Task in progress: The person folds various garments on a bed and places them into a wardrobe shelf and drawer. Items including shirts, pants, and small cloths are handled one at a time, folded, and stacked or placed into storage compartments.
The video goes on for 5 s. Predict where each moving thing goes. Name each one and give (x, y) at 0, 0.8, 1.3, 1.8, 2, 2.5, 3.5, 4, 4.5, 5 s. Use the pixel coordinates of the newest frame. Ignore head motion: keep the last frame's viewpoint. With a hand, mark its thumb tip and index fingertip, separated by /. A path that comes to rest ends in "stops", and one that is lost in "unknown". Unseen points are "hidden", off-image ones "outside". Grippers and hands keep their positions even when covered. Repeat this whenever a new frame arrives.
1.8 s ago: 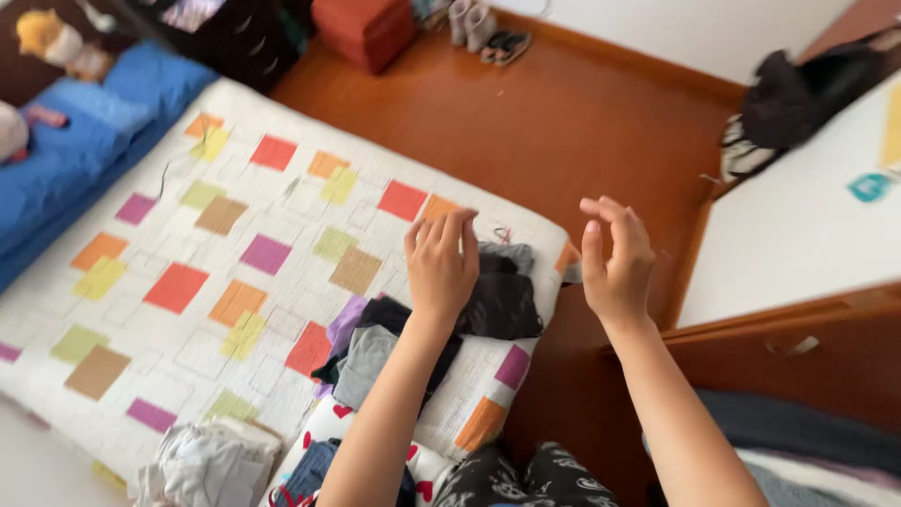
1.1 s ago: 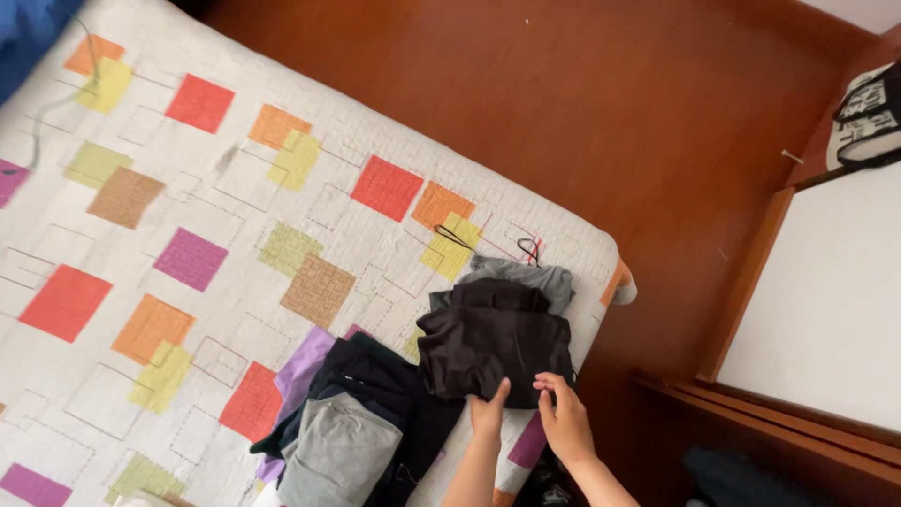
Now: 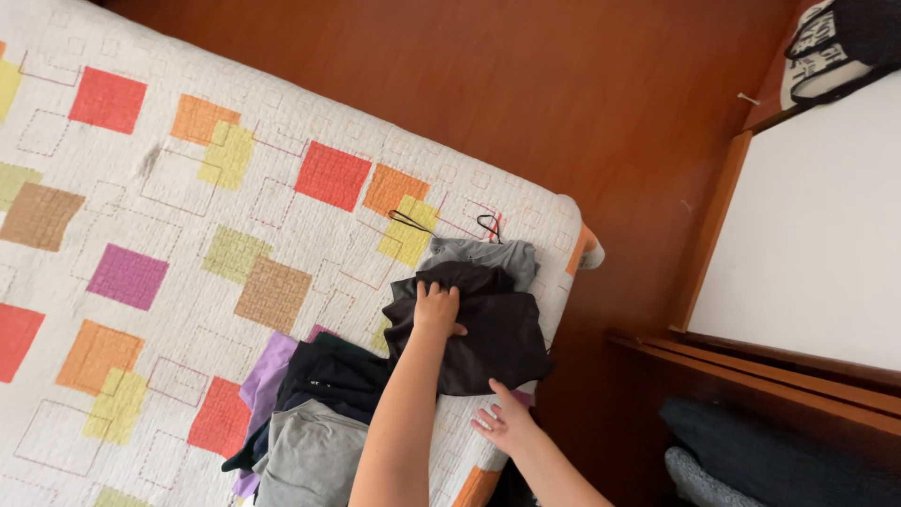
black satin garment with straps: (481, 342) (479, 339) (483, 359) (481, 349) (480, 349) (504, 358) (481, 354) outside outside hidden
black ruched garment: (476, 277) (476, 277) (477, 312) (476, 287) (484, 293) (502, 317) (493, 284) outside outside hidden
black garment with white logo: hidden hidden (434, 293) (439, 299) (441, 301) (446, 307) hidden hidden hidden hidden
gray folded garment: (486, 255) (486, 255) (486, 255) (486, 255) (486, 255) (486, 255) (491, 257) outside hidden hidden
left hand: (466, 334)/(453, 294) (468, 307)/(425, 261) (471, 335)/(466, 347) (461, 326)/(436, 283) (455, 304)/(456, 301) (464, 344)/(461, 336) (457, 327)/(443, 318) outside outside unknown
right hand: (489, 380)/(499, 394) (476, 362)/(482, 367) (483, 370)/(485, 374) (480, 371)/(488, 382) (476, 378)/(479, 390) (468, 310)/(473, 342) (496, 315)/(514, 316) outside unknown

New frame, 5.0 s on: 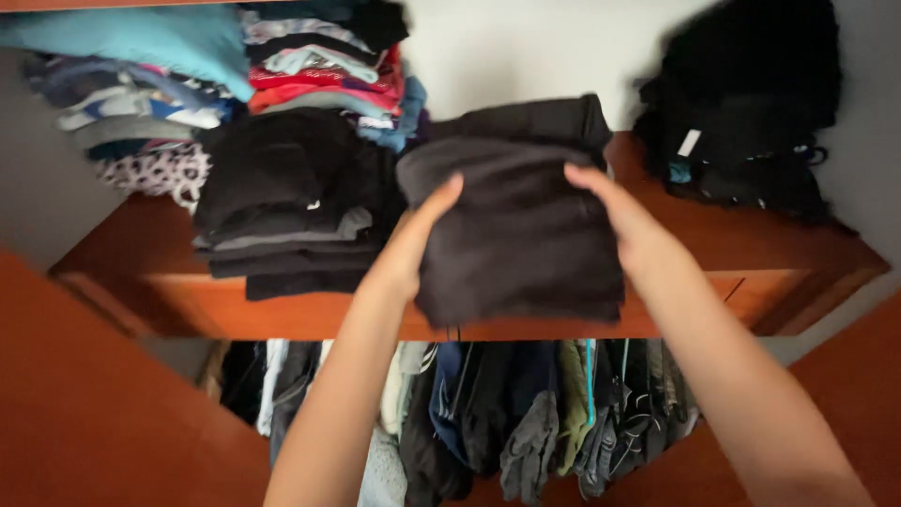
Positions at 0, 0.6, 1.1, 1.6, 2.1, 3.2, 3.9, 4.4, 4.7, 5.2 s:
black satin garment with straps: (515, 232) (516, 215) (505, 212) (487, 212) (503, 211) (553, 173) (640, 144) (701, 98) (762, 13) (738, 22)
black ruched garment: (521, 124) (537, 156) (543, 153) (529, 153) (539, 142) hidden (485, 203) stops
gray folded garment: hidden hidden (584, 163) (571, 162) hidden hidden (610, 222) stops
left hand: (480, 166)/(451, 193) (509, 193)/(498, 170) (503, 156)/(473, 153) (471, 161)/(453, 162) (512, 162)/(497, 150) (563, 125)/(569, 122) (601, 140)/(614, 76) (649, 98)/(686, 49) (716, 26)/outside (752, 43)/(748, 17)
right hand: (548, 166)/(547, 188) (544, 175)/(564, 152) (577, 198)/(579, 175) (495, 270)/(505, 190) (566, 251)/(520, 212) (609, 196)/(643, 146) (716, 145)/(712, 137) (781, 116)/(765, 89) (843, 4)/outside (775, 14)/(776, 14)

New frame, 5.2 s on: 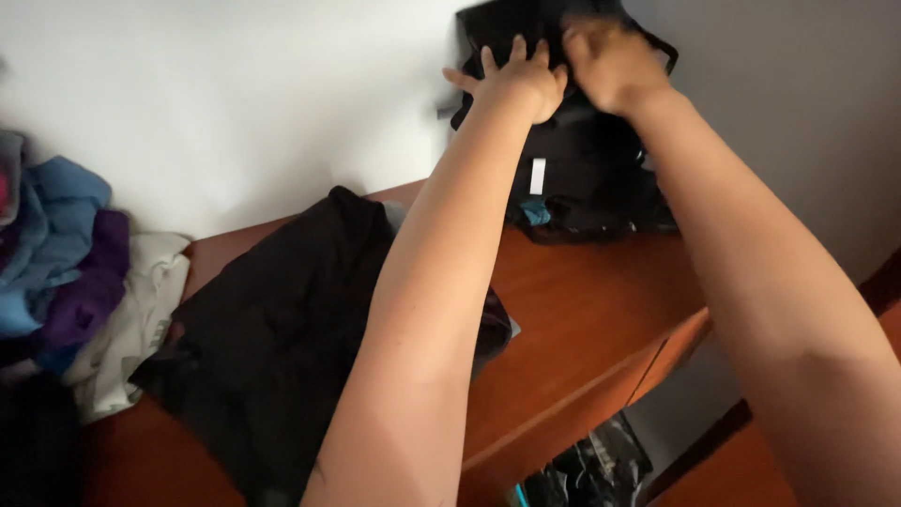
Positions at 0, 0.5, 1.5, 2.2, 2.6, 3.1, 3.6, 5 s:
black satin garment with straps: (542, 42) (553, 87) (553, 87) (553, 87) (553, 87) (553, 87) (553, 87) hidden
black ruched garment: (296, 338) (296, 338) (372, 318) (384, 332) (426, 301) (435, 339) (510, 279) hidden
left hand: (562, 66)/(541, 39) (340, 259)/(285, 261) (292, 353)/(266, 340) (327, 311)/(335, 306) (136, 325)/(168, 355) (369, 306)/(408, 315) (479, 212)/(500, 231) (409, 57)/(399, 42)
right hand: (570, 32)/(564, 35) (538, 190)/(519, 183) (361, 471)/(342, 422) (448, 308)/(364, 317) (476, 294)/(441, 272) (473, 266)/(440, 276) (633, 205)/(537, 245) unknown

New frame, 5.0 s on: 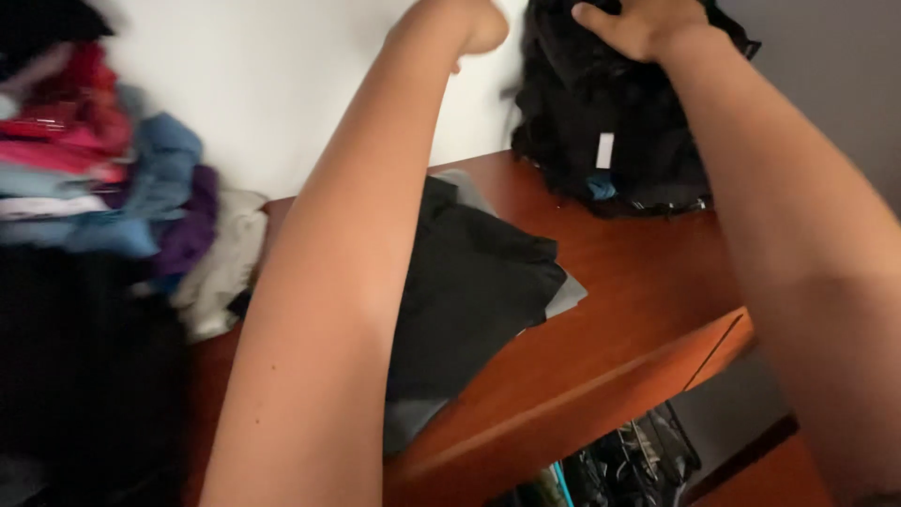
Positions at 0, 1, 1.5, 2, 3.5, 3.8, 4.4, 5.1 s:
black garment with white logo: (458, 296) (419, 303) (428, 282) (423, 247) (644, 11) (641, 19) (621, 31) (598, 44)
gray folded garment: (563, 293) (563, 293) (563, 293) (563, 293) (563, 293) (563, 293) (563, 293) (393, 284)
left hand: (489, 27)/(476, 15) (343, 311)/(282, 300) (338, 254)/(340, 263) (190, 160)/(348, 216) outside (585, 7)/outside outside (434, 386)/(408, 359)

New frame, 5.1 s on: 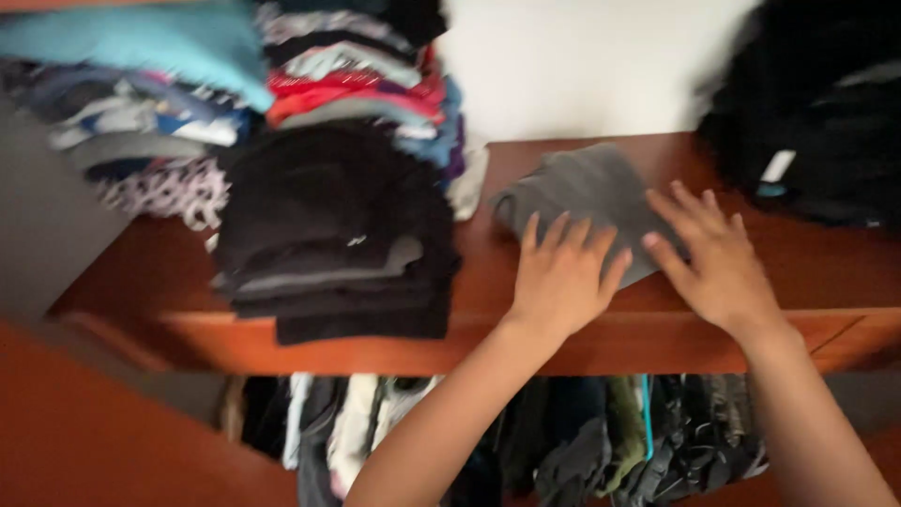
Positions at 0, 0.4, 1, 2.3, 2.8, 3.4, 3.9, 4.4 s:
gray folded garment: (584, 204) (594, 231) (544, 172) (538, 164) stops
black folded shorts with pocket: (317, 190) (317, 190) (317, 190) (317, 178) (315, 176) (403, 165) (731, 144) (848, 123)
left hand: (630, 255)/(611, 240) (582, 320)/(568, 299) (506, 419)/(512, 399) (292, 228)/(291, 187) (256, 184)/(229, 192) (192, 133)/(293, 155) (723, 113)/(656, 119) (878, 105)/(786, 59)
right hand: (655, 240)/(652, 196) (592, 294)/(595, 255) (502, 194)/(512, 157) (347, 141)/(323, 180) (309, 167)/(331, 172) (425, 143)/(420, 156) (774, 119)/(750, 130) (899, 89)/(860, 106)

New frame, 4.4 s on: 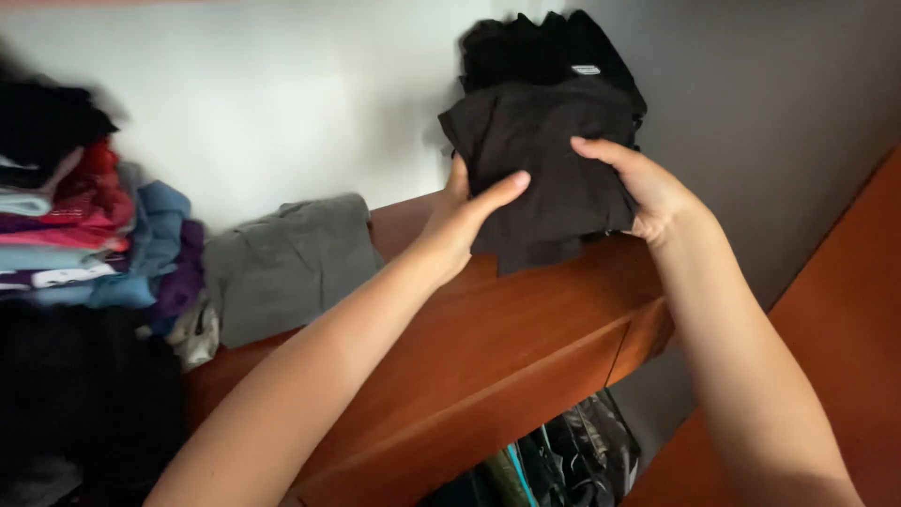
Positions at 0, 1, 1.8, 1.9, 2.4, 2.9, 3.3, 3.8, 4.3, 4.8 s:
black folded shorts with pocket: (549, 166) (568, 35) (546, 45) (544, 38) (378, 94) stops
plain black folded garment: (77, 387) (77, 387) (77, 387) (77, 387) (77, 387) (86, 368) (73, 334) (114, 347) (176, 352) (385, 358)
left hand: (550, 154)/(478, 120) (566, 10)/outside (576, 94)/(582, 45) (581, 94)/(585, 42) (262, 298)/(277, 293) outside outside unknown
right hand: (572, 131)/(557, 148) outside (588, 75)/(592, 39) (588, 74)/(597, 34) (401, 220)/(390, 206) outside outside outside outside (367, 357)/(410, 339)

